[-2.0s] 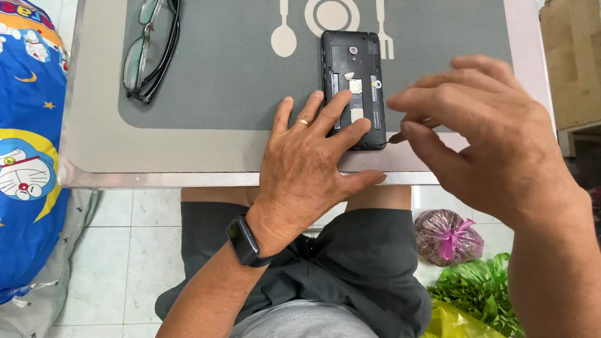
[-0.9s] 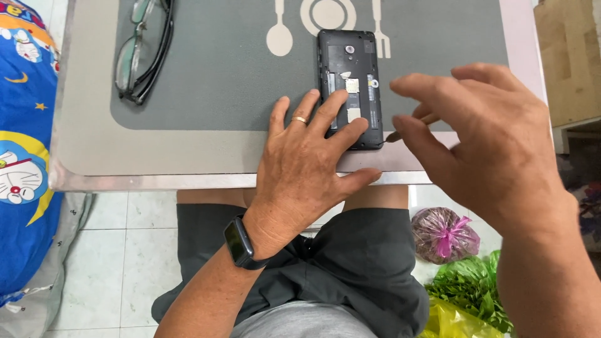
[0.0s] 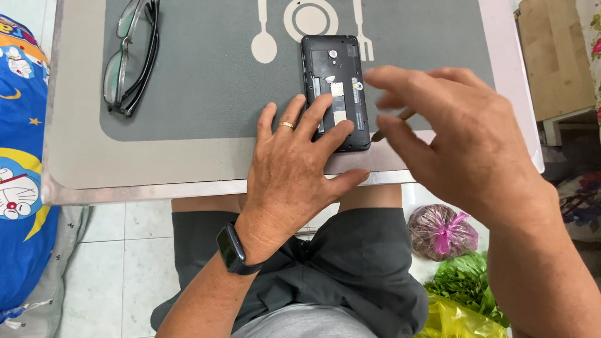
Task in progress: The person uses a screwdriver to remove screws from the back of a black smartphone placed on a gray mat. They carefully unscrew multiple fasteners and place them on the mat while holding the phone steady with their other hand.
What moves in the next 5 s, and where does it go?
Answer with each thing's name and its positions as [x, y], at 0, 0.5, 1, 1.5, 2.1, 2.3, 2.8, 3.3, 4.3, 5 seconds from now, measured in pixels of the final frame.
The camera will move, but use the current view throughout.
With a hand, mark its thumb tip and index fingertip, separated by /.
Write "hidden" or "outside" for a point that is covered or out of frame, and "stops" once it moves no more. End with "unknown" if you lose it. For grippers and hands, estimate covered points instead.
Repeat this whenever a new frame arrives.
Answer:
left hand: [365, 171]/[347, 128] [366, 172]/[337, 122] [345, 143]/[321, 113] [302, 121]/[295, 138] [327, 138]/[329, 132] [327, 139]/[333, 122] [325, 134]/[316, 144] [329, 136]/[322, 141] [363, 163]/[330, 119] [355, 157]/[332, 120]
right hand: [385, 111]/[373, 79] [393, 129]/[373, 89] [399, 124]/[378, 98] [393, 120]/[383, 88] [400, 112]/[381, 85] [383, 132]/[380, 96] [384, 118]/[379, 98] [389, 119]/[381, 87] [381, 126]/[377, 97] [396, 120]/[368, 91]

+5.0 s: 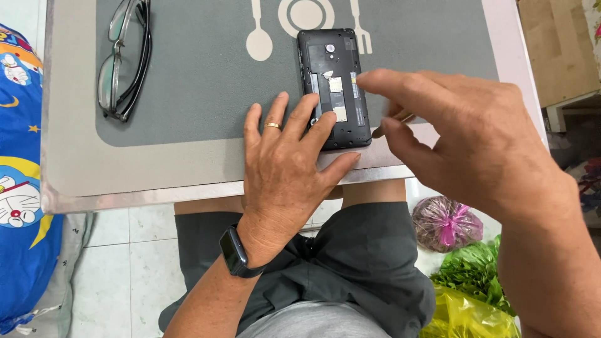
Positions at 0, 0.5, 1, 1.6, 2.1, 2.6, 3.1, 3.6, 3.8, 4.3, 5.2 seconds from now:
left hand: [356, 152]/[331, 116] [354, 152]/[330, 116] [353, 162]/[332, 115] [330, 174]/[320, 121] [328, 173]/[322, 122] [328, 172]/[320, 124] [322, 152]/[307, 113] [324, 159]/[312, 121] stops
right hand: [397, 113]/[367, 85] [373, 115]/[373, 84] [380, 112]/[379, 86] [379, 108]/[382, 86] [370, 119]/[374, 88] [376, 109]/[371, 88] [389, 106]/[383, 87] [393, 107]/[384, 92] [402, 110]/[380, 91] [396, 109]/[381, 91] [388, 106]/[388, 100]

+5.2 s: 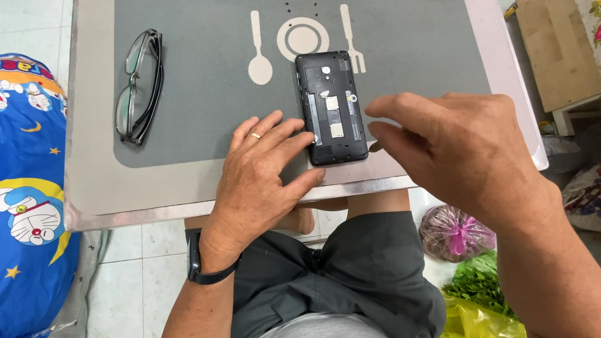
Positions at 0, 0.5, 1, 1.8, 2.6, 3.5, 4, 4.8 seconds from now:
small screwdriver with tan handle: [400, 136] [401, 136] [402, 137] [404, 139] [408, 142] [414, 138] [423, 141] [408, 132]
left hand: [320, 171]/[311, 138] [320, 170]/[311, 139] [319, 170]/[311, 139] [416, 301]/[398, 304] [335, 212]/[328, 185] [334, 203]/[336, 196] [355, 200]/[331, 160] [354, 165]/[308, 115]
right hand: [380, 121]/[379, 116] [403, 117]/[373, 117] [386, 115]/[377, 110] [394, 124]/[380, 115] [404, 122]/[378, 110] [383, 134]/[381, 115] [402, 140]/[395, 125] [392, 134]/[380, 114]

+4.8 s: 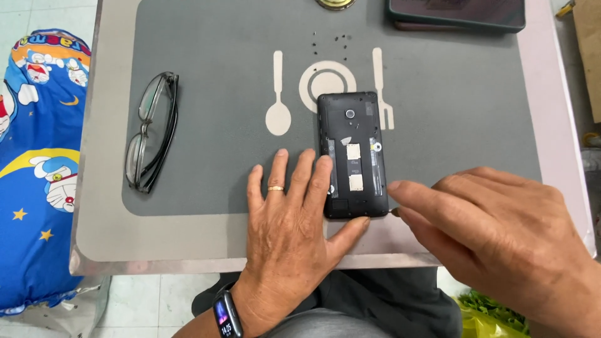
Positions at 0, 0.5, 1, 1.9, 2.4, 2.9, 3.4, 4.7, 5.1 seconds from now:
small screwdriver with tan handle: [427, 212] [426, 208] [430, 206] [412, 43] [396, 56] [403, 55] [403, 54] [435, 47] [462, 145]
tiny black screw: hidden [385, 210] [386, 210] [354, 60] [349, 72] [350, 72] [352, 72] [343, 60] [343, 60]
left hand: [366, 216]/[325, 160] [356, 215]/[332, 173] [354, 216]/[334, 176] [274, 47]/[280, 54] [315, 52]/[312, 73] [331, 74]/[343, 63] [348, 80]/[350, 65] [290, 96]/[297, 89] [313, 105]/[309, 84]
right hand: [409, 206]/[399, 187] [411, 200]/[403, 179] [413, 204]/[408, 177] [423, 24]/[430, 4] [412, 39]/[416, 52] [408, 39]/[416, 15] [408, 38]/[413, 16] [452, 24]/outside [508, 115]/[519, 62]

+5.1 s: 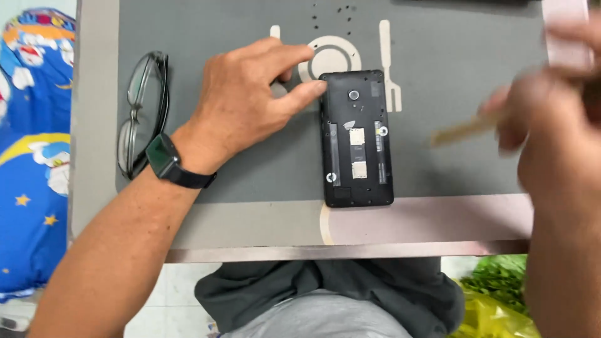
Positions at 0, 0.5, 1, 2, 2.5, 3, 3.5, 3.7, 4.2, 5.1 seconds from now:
small screwdriver with tan handle: [479, 125] [428, 203] [421, 202] hidden hidden hidden hidden hidden hidden hidden
left hand: [317, 82]/[311, 59] [340, 99]/[302, 83] [350, 111]/[308, 85] [334, 99]/[289, 80] [331, 54]/[316, 63] [337, 41]/[327, 62] [287, 0]/[297, 17] [297, 44]/[310, 46] [301, 45]/[308, 60] [344, 115]/[291, 100]
right hand: [535, 90]/[551, 28] [440, 175]/[440, 174] [433, 169]/[429, 177] [379, 198]/[378, 191] [390, 196]/[387, 193] [386, 189]/[382, 187] [396, 185]/[386, 189] [396, 189]/[384, 189] [399, 189]/[382, 188] [409, 186]/[394, 199]

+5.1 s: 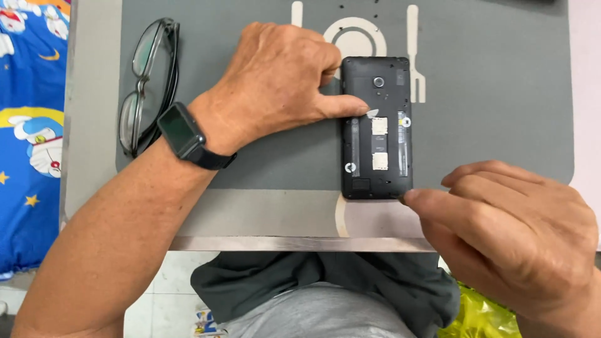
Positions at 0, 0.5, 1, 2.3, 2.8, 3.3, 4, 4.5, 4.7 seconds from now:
small screwdriver with tan handle: hidden [429, 204] [413, 203] [408, 206] [418, 199] [417, 198] [423, 200] hidden hidden
left hand: [362, 108]/[308, 87] [359, 101]/[303, 90] [345, 64]/[290, 80] [330, 46]/[289, 113] [291, 78]/[264, 118] [308, 57]/[278, 122] [313, 74]/[295, 114] stops
right hand: [439, 185]/[423, 198] [447, 177]/[418, 183] [426, 202]/[408, 184] [419, 210]/[392, 192] [404, 207]/[402, 170] [425, 196]/[414, 169] [418, 187]/[412, 173] [441, 190]/[403, 183] [445, 205]/[398, 197]

